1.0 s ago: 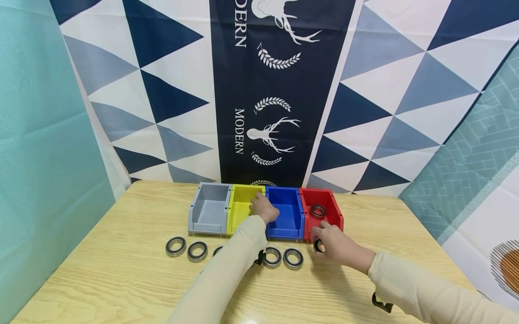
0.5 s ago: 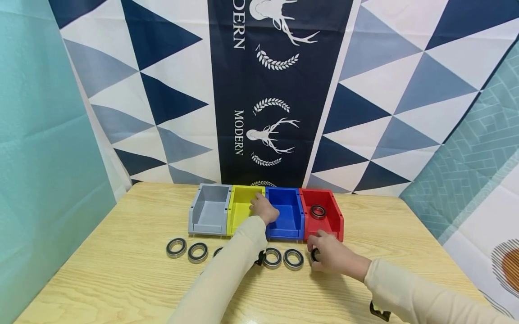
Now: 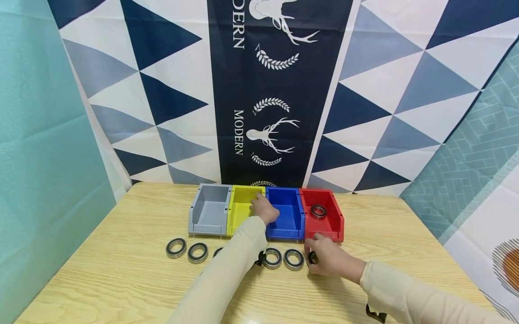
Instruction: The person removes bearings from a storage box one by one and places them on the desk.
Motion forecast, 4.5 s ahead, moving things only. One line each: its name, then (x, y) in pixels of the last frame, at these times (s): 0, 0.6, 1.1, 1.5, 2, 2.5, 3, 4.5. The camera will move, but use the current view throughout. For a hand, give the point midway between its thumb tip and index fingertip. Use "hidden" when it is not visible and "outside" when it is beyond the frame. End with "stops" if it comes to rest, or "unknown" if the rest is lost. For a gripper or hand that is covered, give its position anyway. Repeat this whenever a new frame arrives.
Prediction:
right hand: (317, 261) (315, 262) (314, 264) (319, 263) (329, 241) (324, 221) (323, 213) (316, 215)

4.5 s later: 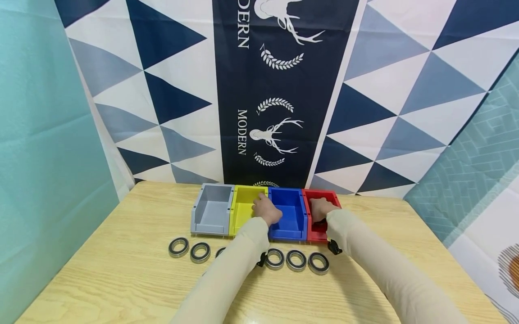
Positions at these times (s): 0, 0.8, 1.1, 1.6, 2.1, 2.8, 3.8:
black and silver ring bearing: hidden hidden (319, 214) (326, 226) (331, 245) (338, 259) (340, 259)
right hand: (319, 216) (318, 210) (321, 216) (327, 227) (331, 247) (339, 263) (339, 261)

